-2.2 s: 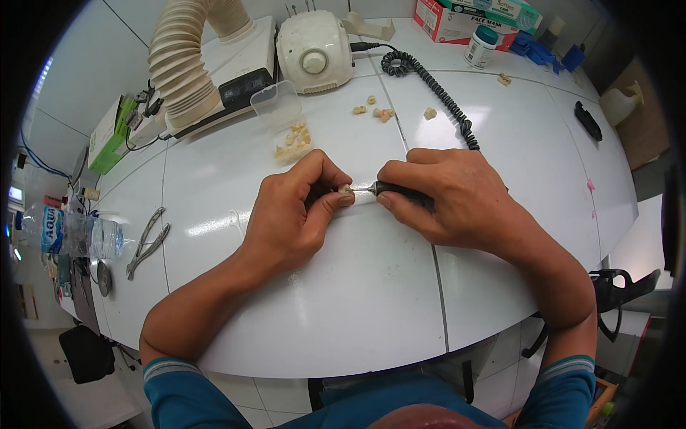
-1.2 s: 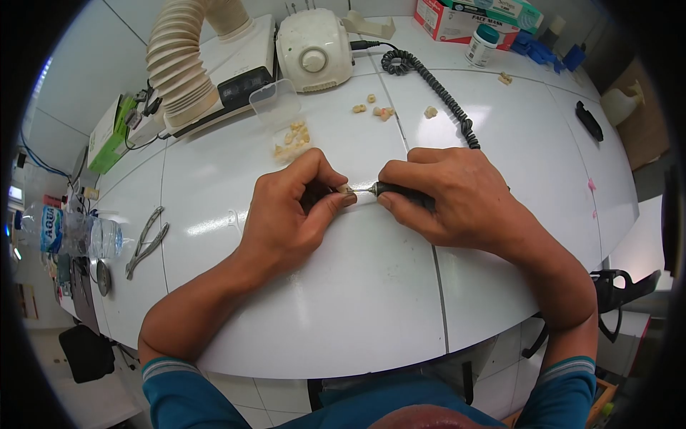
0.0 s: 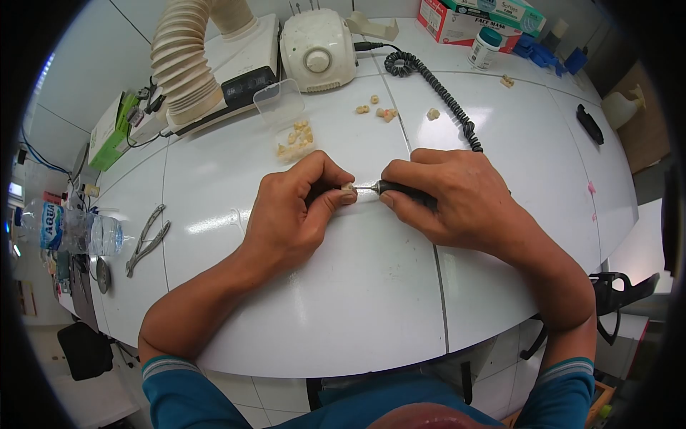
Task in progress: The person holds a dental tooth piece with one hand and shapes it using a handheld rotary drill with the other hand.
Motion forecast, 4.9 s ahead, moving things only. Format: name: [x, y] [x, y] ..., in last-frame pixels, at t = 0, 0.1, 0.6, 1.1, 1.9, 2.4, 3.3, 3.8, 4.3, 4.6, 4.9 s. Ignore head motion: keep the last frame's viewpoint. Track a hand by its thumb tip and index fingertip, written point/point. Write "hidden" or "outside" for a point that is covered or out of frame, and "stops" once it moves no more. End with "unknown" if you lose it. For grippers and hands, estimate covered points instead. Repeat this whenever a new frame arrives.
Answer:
small ivory dental tooth piece: [348, 188] [348, 187] [348, 182] [340, 160] [342, 167] [347, 179] stops
black handheld rotary drill with coiled cord: [414, 193] [414, 193] [414, 191] [423, 171] [422, 173] [408, 180] [403, 184] stops
left hand: [345, 192]/[343, 186] [345, 192]/[342, 187] [341, 189]/[341, 180] [336, 168]/[339, 155] [341, 176]/[341, 160] [349, 189]/[346, 174] [351, 194]/[346, 180] [351, 194]/[346, 180] unknown
right hand: [392, 198]/[398, 186] [393, 198]/[398, 186] [395, 197]/[402, 184] [404, 184]/[411, 163] [401, 184]/[408, 167] [390, 184]/[403, 174] [385, 190]/[401, 181] stops

